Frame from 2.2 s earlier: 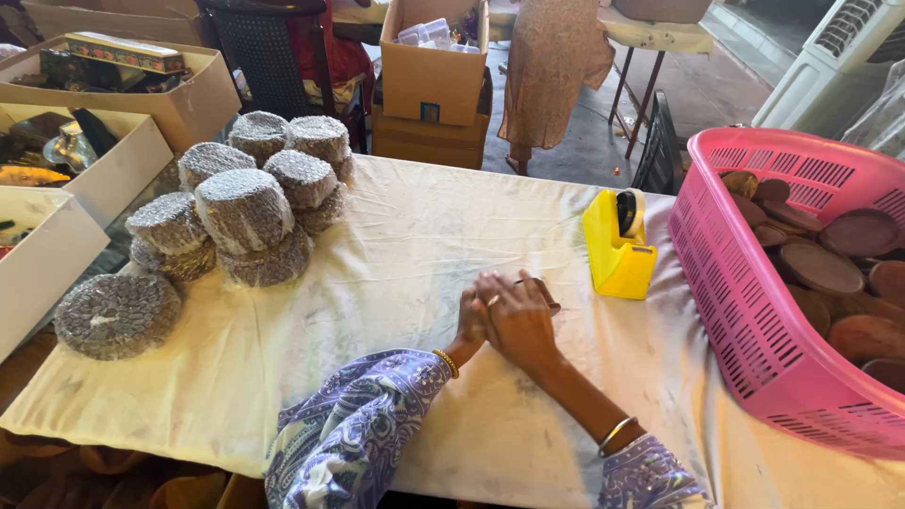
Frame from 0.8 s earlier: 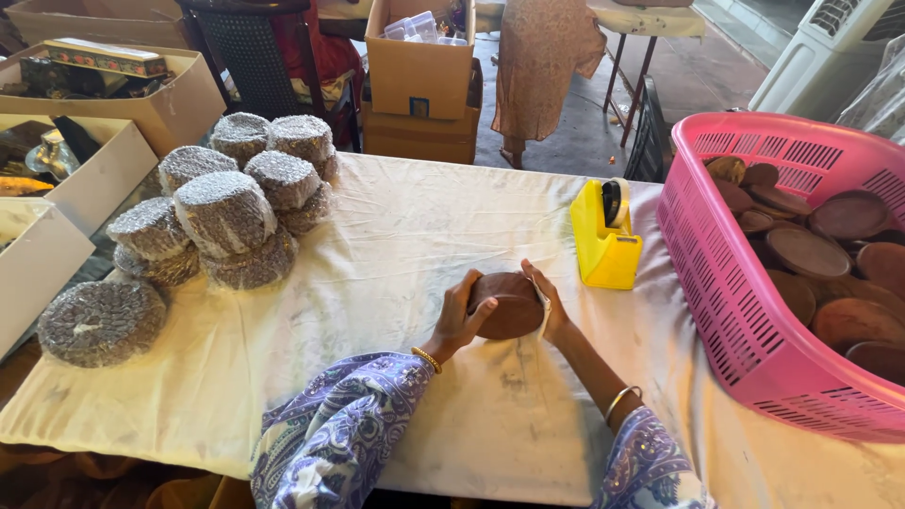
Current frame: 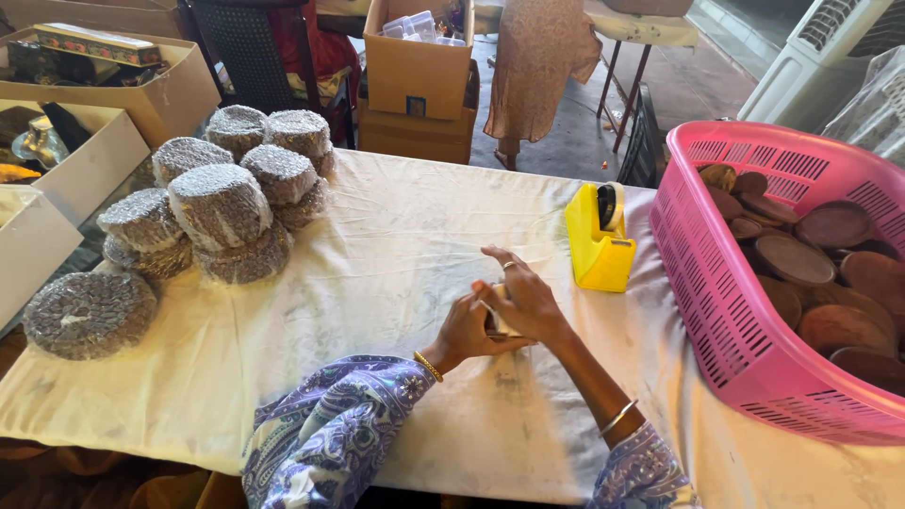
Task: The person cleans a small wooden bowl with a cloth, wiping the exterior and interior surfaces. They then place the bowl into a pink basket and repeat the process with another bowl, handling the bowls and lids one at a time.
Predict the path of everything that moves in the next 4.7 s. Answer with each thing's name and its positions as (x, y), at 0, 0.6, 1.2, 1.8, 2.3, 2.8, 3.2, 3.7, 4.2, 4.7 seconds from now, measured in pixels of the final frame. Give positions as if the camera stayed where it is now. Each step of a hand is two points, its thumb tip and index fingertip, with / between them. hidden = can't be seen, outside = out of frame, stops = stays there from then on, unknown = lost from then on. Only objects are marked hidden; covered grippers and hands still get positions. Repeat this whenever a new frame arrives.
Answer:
small dark wooden bowl: (501, 314) (495, 309) (508, 314) (519, 323) (491, 305) (507, 303) (522, 300) (507, 293) (501, 300) (505, 292)
small folded beige cloth: (502, 305) (511, 295) (537, 299) (548, 297) (543, 293) (539, 288) (507, 299) (537, 269) (498, 295) (542, 284)
left hand: (531, 342)/(514, 296) (521, 336)/(493, 301) (517, 330)/(494, 292) (527, 353)/(509, 310) (506, 317)/(488, 296) (515, 323)/(494, 295) (503, 326)/(486, 291) (515, 321)/(492, 289) (503, 324)/(495, 275) (507, 303)/(495, 272)
right hand: (475, 284)/(488, 247) (479, 296)/(490, 263) (537, 265)/(506, 272) (567, 266)/(550, 280) (506, 299)/(499, 283) (555, 275)/(527, 277) (481, 325)/(473, 301) (542, 277)/(531, 258) (482, 322)/(485, 288) (528, 285)/(535, 273)

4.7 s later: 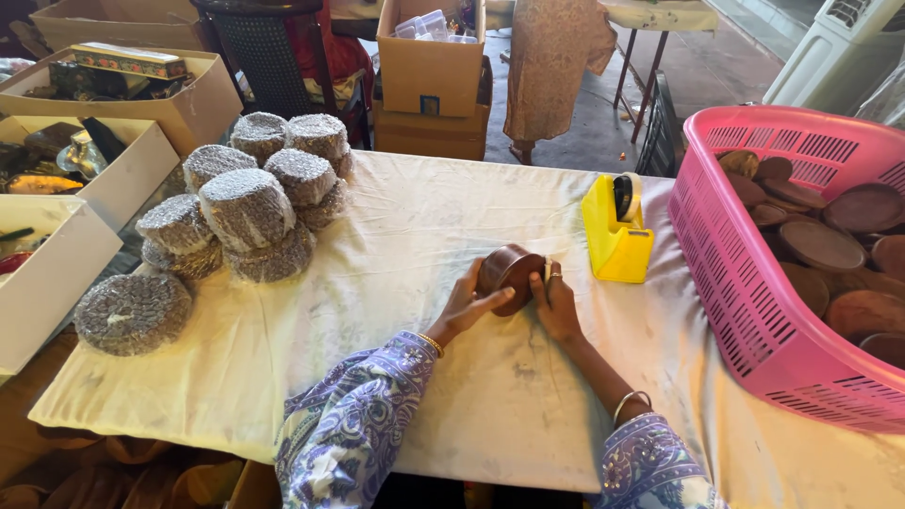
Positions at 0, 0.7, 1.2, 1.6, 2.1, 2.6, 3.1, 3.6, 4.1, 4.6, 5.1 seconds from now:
small dark wooden bowl: (511, 280) (511, 278) (494, 281) (505, 285) (497, 293) (503, 284) (498, 289) (504, 299) (500, 304) (495, 297) (502, 297)
small folded beige cloth: (547, 271) (547, 271) (512, 278) (544, 272) (490, 299) (535, 279) (508, 286) (526, 283) (518, 302) (527, 284) (497, 322)
left hand: (512, 291)/(500, 261) (514, 301)/(496, 263) (510, 289)/(493, 268) (474, 265)/(489, 268) (501, 294)/(495, 273) (490, 257)/(489, 266) (484, 264)/(494, 289) (495, 277)/(487, 298) (499, 281)/(494, 305) (446, 256)/(465, 288) (497, 296)/(490, 297)
right hand: (533, 273)/(541, 261) (527, 276)/(540, 263) (495, 302)/(510, 263) (523, 279)/(537, 262) (478, 318)/(482, 278) (527, 285)/(533, 264) (482, 329)/(481, 288) (539, 273)/(509, 261) (490, 321)/(506, 282) (494, 322)/(505, 272) (493, 325)/(496, 295)

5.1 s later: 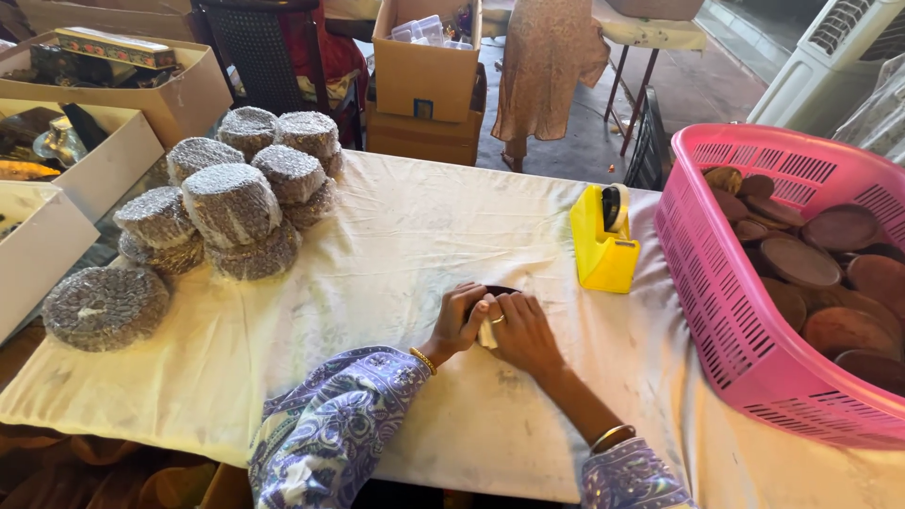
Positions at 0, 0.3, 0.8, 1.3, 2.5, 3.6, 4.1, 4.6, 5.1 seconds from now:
small dark wooden bowl: (495, 303) (486, 307) (492, 311) (495, 309) (492, 302) (505, 291) (488, 279) stops
small folded beige cloth: (489, 328) (519, 305) (506, 312) (533, 299) (491, 329) (527, 280) (562, 286) (497, 275) (499, 294)
left hand: (490, 302)/(484, 303) (445, 267)/(464, 301) (488, 287)/(487, 295) (472, 273)/(481, 285) (495, 291)/(490, 304) (469, 273)/(499, 270) (457, 261)/(481, 256) (450, 269)/(479, 262) (443, 273)/(472, 266)
right hand: (485, 331)/(489, 301) (480, 334)/(502, 284) (479, 330)/(503, 287) (493, 321)/(504, 283) (494, 342)/(493, 303) (541, 296)/(530, 259) (540, 286)/(553, 273) (501, 296)/(505, 280) (497, 309)/(488, 294)

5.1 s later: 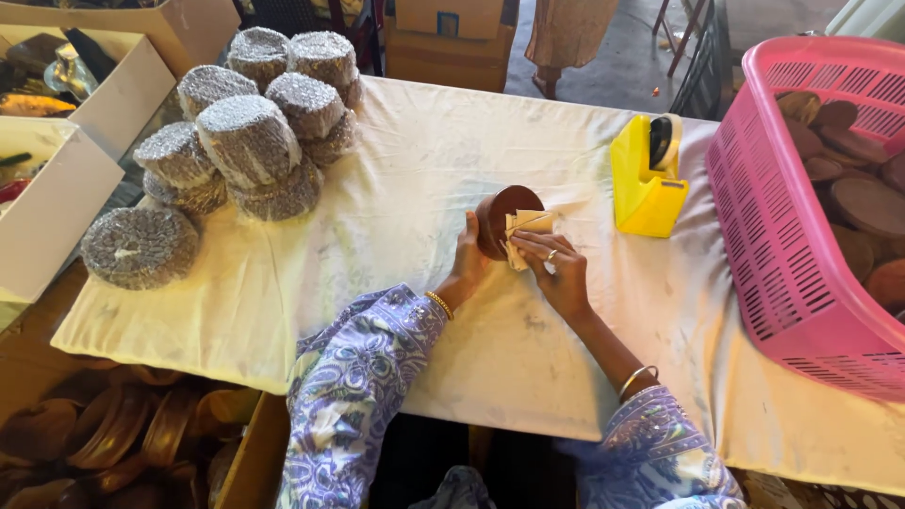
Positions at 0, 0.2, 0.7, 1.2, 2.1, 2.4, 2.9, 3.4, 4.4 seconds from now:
small dark wooden bowl: (508, 222) (509, 222) (516, 224) (503, 234) (505, 211) (499, 208) (484, 196) (486, 215) (476, 203)
small folded beige cloth: (527, 235) (519, 243) (539, 207) (505, 210) (528, 189) (515, 191) (480, 210) (500, 197) (473, 215)
left hand: (468, 211)/(498, 204) (467, 211)/(496, 212) (483, 205)/(512, 208) (475, 203)/(497, 232) (506, 220)/(514, 203) (501, 207)/(509, 198) (454, 192)/(478, 190) (470, 194)/(494, 207) (439, 186)/(468, 187)
right hand: (524, 251)/(516, 235) (513, 264)/(506, 246) (546, 198)/(546, 176) (510, 205)/(501, 195) (516, 201)/(515, 174) (514, 206)/(508, 181) (484, 230)/(468, 197) (498, 216)/(491, 188) (478, 229)/(462, 201)

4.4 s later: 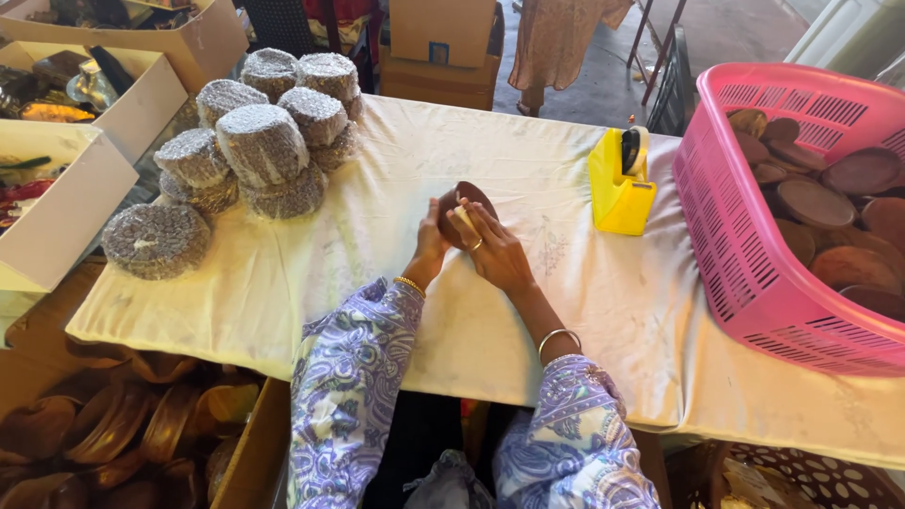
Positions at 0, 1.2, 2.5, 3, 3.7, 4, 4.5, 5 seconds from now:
small dark wooden bowl: (465, 213) (494, 224) (468, 214) (473, 227) (479, 221) (463, 213) (466, 226) (498, 226)
small folded beige cloth: (464, 222) (507, 215) (468, 227) (487, 227) (492, 225) (461, 230) (475, 235) (508, 224)
left hand: (430, 197)/(458, 198) (489, 224)/(498, 236) (441, 201)/(465, 196) (459, 208)/(481, 214) (468, 211)/(486, 214) (431, 199)/(458, 199) (448, 205)/(475, 207) (493, 234)/(492, 231)
right hand: (468, 235)/(453, 209) (514, 209)/(513, 183) (463, 242)/(455, 208) (489, 228)/(488, 196) (497, 220)/(498, 187) (466, 245)/(457, 214) (477, 234)/(477, 203) (525, 215)/(525, 189)

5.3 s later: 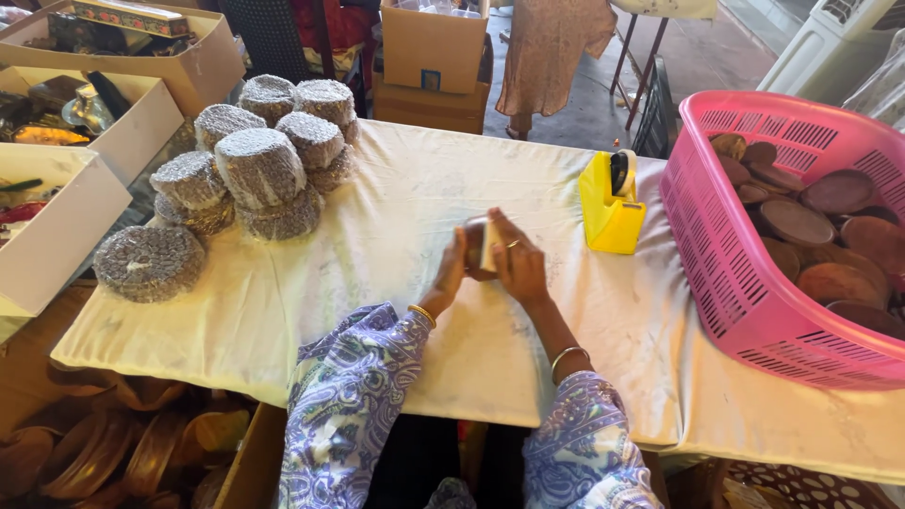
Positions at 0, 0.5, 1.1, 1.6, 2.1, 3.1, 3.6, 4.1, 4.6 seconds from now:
small dark wooden bowl: (478, 247) (478, 244) (485, 260) (487, 254) (477, 255) (468, 230) (452, 228) (466, 230) (437, 234)
small folded beige cloth: (489, 245) (488, 241) (507, 244) (458, 257) (494, 236) (485, 228) (465, 236) (483, 243) (447, 251)
left hand: (458, 230)/(482, 236) (472, 236)/(483, 233) (458, 233)/(474, 258) (445, 228)/(470, 233) (452, 223)/(475, 232) (463, 227)/(471, 217) (426, 221)/(444, 225) (462, 229)/(467, 225) (398, 223)/(425, 222)
right hand: (497, 241)/(495, 211) (485, 239)/(499, 205) (520, 232)/(509, 226) (450, 251)/(456, 232) (507, 225)/(500, 217) (488, 238)/(493, 207) (468, 247)/(468, 215) (477, 244)/(492, 213) (455, 263)/(439, 231)

